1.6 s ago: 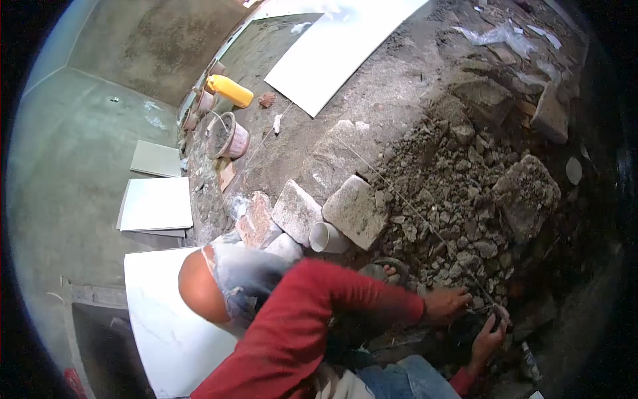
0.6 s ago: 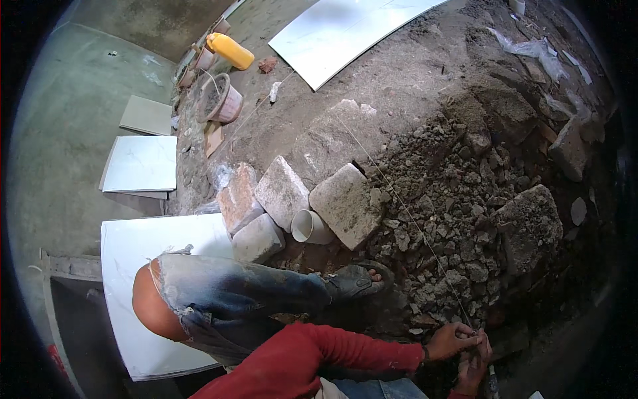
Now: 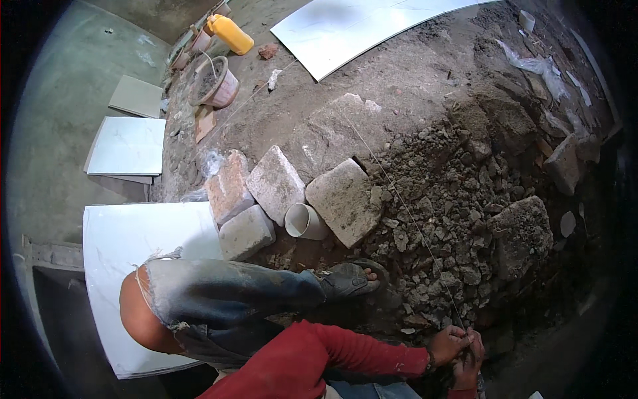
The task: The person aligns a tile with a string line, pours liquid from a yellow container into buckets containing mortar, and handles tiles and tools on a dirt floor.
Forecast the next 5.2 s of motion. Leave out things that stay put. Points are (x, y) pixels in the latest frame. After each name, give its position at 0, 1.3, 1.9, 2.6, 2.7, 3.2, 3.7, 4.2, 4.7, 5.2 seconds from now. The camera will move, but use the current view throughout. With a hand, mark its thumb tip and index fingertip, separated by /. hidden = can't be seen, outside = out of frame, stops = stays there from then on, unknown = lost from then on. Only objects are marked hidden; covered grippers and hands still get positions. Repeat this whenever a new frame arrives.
left hand: (472, 335)/(461, 333) (473, 335)/(464, 336) (473, 335)/(463, 336) (473, 335)/(465, 336) (474, 336)/(464, 336) (472, 335)/(463, 335) (475, 334)/(463, 334) (473, 336)/(463, 336) (471, 331)/(461, 336) (433, 350)/(425, 343)
right hand: (462, 344)/(469, 329) (462, 349)/(472, 334) (462, 350)/(471, 334) (468, 349)/(473, 335) (469, 344)/(471, 331) (461, 349)/(475, 334) (462, 348)/(475, 333) (469, 348)/(474, 333) (479, 335)/(473, 332) (471, 341)/(475, 340)

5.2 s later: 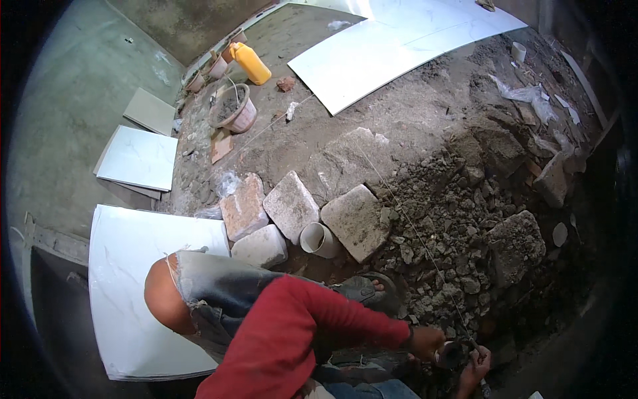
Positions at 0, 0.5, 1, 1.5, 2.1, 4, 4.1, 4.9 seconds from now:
thin string line: (416, 234) (419, 239) (377, 181) stops
left hand: (439, 358)/(431, 353) (325, 233)/(322, 222) (317, 160)/(309, 164) (310, 115)/(309, 121) (287, 92)/(276, 86) (293, 95)/(302, 85) stops
right hand: (475, 350)/(478, 349) (475, 350)/(483, 344) (481, 352)/(488, 346) (485, 357)/(487, 353) (413, 124)/(410, 137) (282, 91)/(279, 86) (283, 89)/(281, 84) (289, 89)/(286, 83)

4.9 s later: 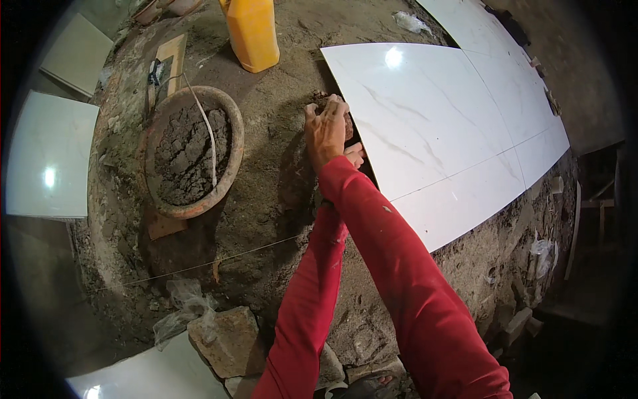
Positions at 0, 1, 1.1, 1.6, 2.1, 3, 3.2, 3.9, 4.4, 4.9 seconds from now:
thin string line: (406, 338) (406, 338) (406, 338) (406, 338) (406, 338) (409, 339) (410, 339) (413, 339) (415, 343) (413, 350)
left hand: (337, 161)/(359, 148) (346, 144)/(355, 141) (348, 143)/(355, 139) (350, 148)/(346, 151) (386, 295)/(379, 290) (399, 296)/(396, 294) (398, 296)/(396, 293) (398, 298)/(398, 294) (400, 299)/(400, 297) (399, 305)/(395, 295)
right hand: (320, 125)/(316, 105) (442, 381)/(445, 382) (439, 388)/(440, 389) outside outside outside outside outside outside outside

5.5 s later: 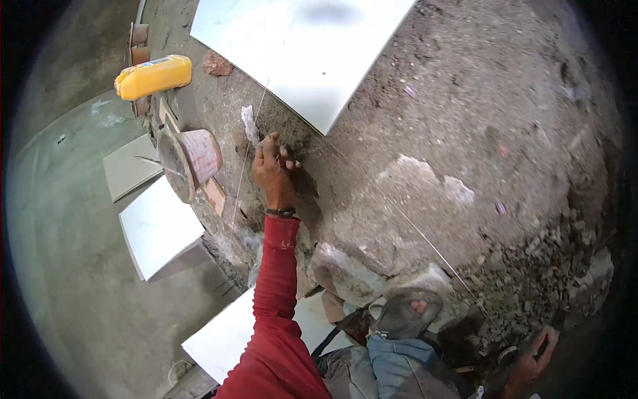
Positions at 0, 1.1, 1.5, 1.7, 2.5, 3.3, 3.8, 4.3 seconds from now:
left hand: (271, 138)/(281, 134) (260, 138)/(275, 126) (266, 134)/(283, 124) (268, 133)/(285, 123) (268, 104)/(298, 93) (271, 147)/(284, 130) unknown
right hand: (542, 339)/(550, 329) (553, 209)/(561, 195) (550, 209)/(559, 198) (551, 208)/(561, 198) (550, 210)/(561, 202) (546, 208)/(558, 203) (546, 198)/(559, 192) (396, 211)/(415, 191)

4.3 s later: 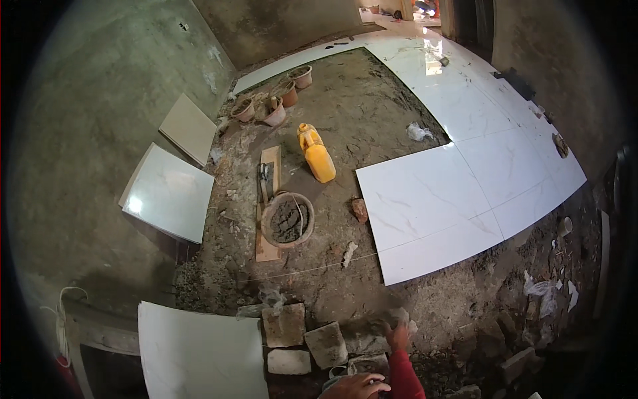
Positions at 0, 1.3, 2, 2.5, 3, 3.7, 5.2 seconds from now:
left hand: (384, 398)/(389, 389) (300, 339)/(311, 354) (374, 152)/(395, 173) (335, 87)/(348, 93) (314, 69)/(314, 78) (332, 48)/(336, 49) (342, 32)/(343, 36)

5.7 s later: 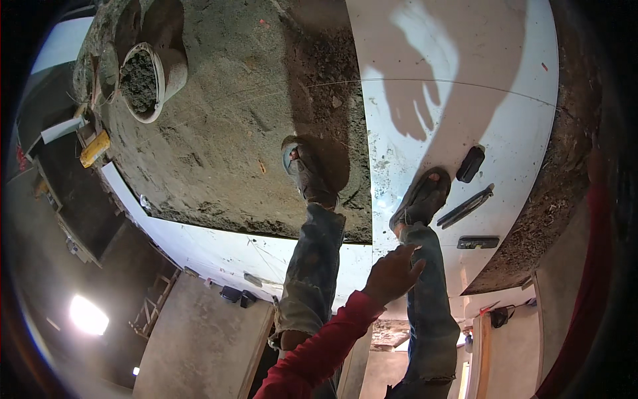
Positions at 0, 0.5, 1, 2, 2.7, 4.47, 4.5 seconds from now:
thin string line: (399, 79) (399, 79) (399, 79) (401, 78) (399, 80) (426, 81) (426, 81)
left hand: (422, 262)/(415, 246) (424, 262)/(417, 245) (424, 261)/(418, 245) (420, 257)/(411, 241) (426, 256)/(418, 240) (431, 255)/(427, 236) (431, 255)/(426, 236)
right hand: (592, 151)/(595, 135) (592, 148)/(593, 134) (594, 149)/(596, 136) (589, 141)/(593, 142) (581, 131)/(586, 139) (421, 132)/(428, 126) (420, 130)/(428, 126)

